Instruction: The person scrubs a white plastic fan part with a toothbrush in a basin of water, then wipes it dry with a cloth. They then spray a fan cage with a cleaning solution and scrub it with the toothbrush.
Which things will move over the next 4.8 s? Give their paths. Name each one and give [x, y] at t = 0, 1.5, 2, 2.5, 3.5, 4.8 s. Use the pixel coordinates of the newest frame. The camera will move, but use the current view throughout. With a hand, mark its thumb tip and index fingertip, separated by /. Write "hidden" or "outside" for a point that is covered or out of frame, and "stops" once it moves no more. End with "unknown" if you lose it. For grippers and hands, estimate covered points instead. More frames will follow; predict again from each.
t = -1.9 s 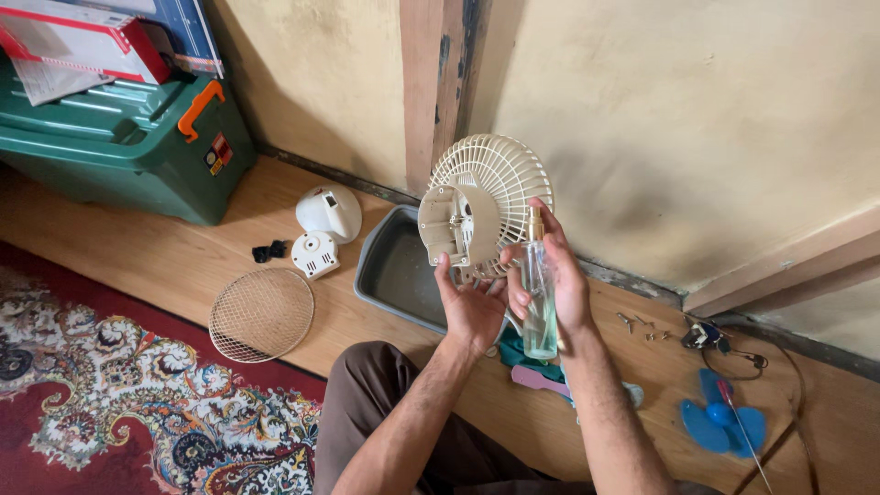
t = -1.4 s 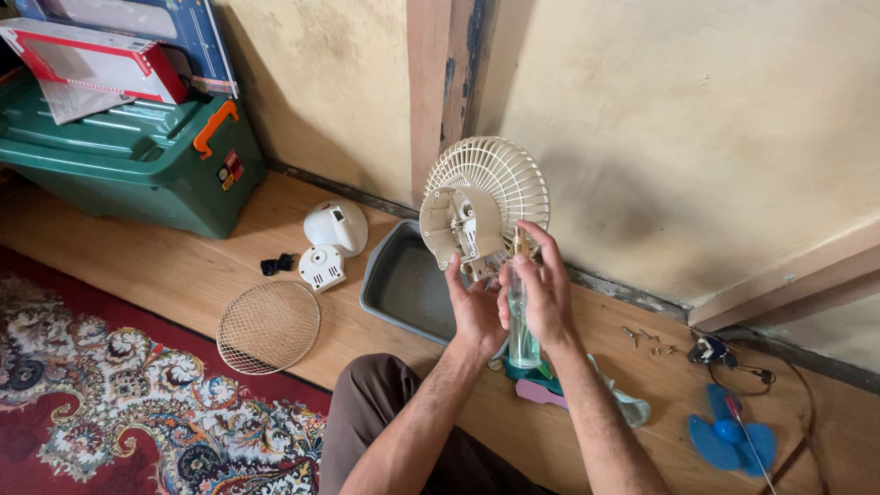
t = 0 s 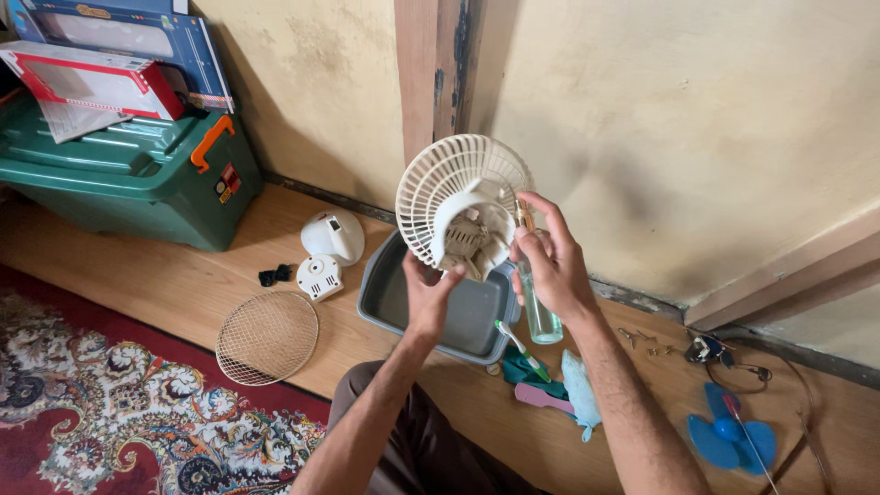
white plastic fan cage with motor housing: [465, 206] [518, 197] [524, 198] [510, 201] [461, 237] [460, 240]
clear spray bottle with gold nozzle: [538, 286] [546, 292] [550, 297] [560, 296] [549, 301] [549, 306]
left hand: [461, 269]/[421, 241] [525, 250]/[470, 191] [528, 247]/[482, 184] [511, 262]/[450, 198] [469, 277]/[416, 256] [473, 287]/[413, 256]
right hand: [519, 234]/[519, 195] [520, 271]/[530, 233] [526, 263]/[535, 227] [542, 249]/[549, 215] [540, 302]/[550, 291] [519, 337]/[516, 328]

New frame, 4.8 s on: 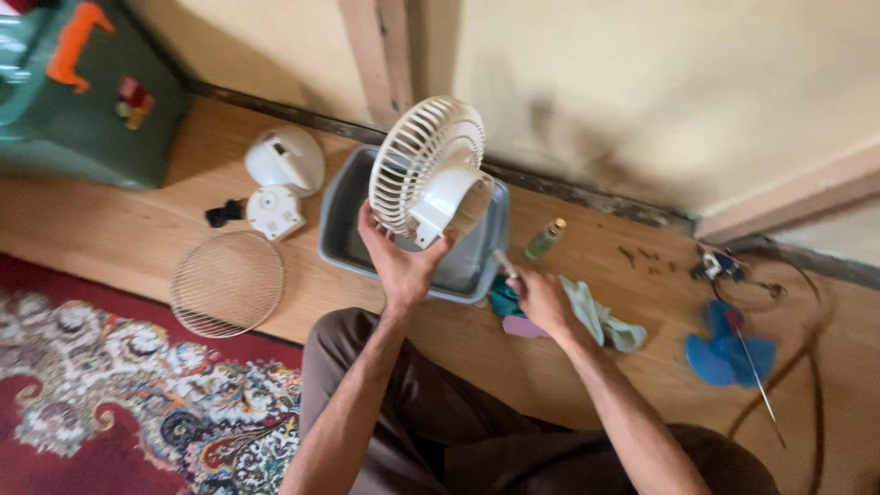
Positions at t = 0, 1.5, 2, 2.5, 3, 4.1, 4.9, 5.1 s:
white plastic fan cage with motor housing: [432, 172] [449, 153] [448, 145] [444, 154] [483, 192] [490, 207] stops
green and white toothbrush: [514, 275] [475, 252] [476, 251] [486, 246] [538, 205] [565, 207] stops
left hand: [451, 234]/[372, 197] [464, 235]/[367, 169] [465, 232]/[363, 164] [458, 236]/[366, 159] [459, 264]/[425, 151] [455, 262]/[474, 135] [444, 266]/[475, 124] [449, 267]/[476, 127]
right hand: [510, 279]/[507, 268] [477, 268]/[471, 246] [478, 269]/[472, 250] [503, 261]/[481, 241] [519, 225]/[497, 211] [534, 218]/[519, 209] [550, 224]/[527, 211] [562, 223]/[531, 208]

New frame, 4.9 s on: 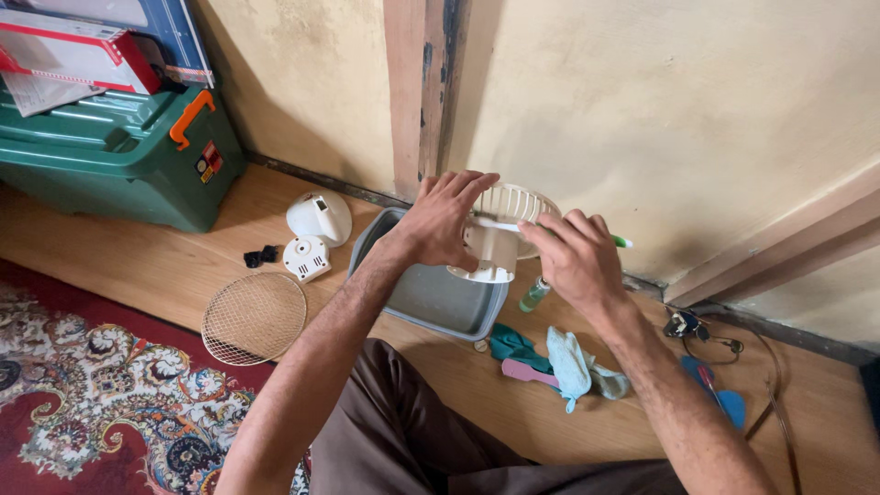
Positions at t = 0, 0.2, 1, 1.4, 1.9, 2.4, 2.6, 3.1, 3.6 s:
green and white toothbrush: [550, 231] [553, 231] [548, 235] [538, 245] [539, 240] [548, 231] [543, 233] [534, 245] [554, 228]
right hand: [540, 238]/[525, 228] [547, 239]/[527, 227] [527, 239]/[515, 229] [522, 244]/[514, 231] [520, 242]/[515, 228] [530, 237]/[519, 222] [524, 238]/[518, 224] [518, 250]/[513, 232] [537, 235]/[525, 220]

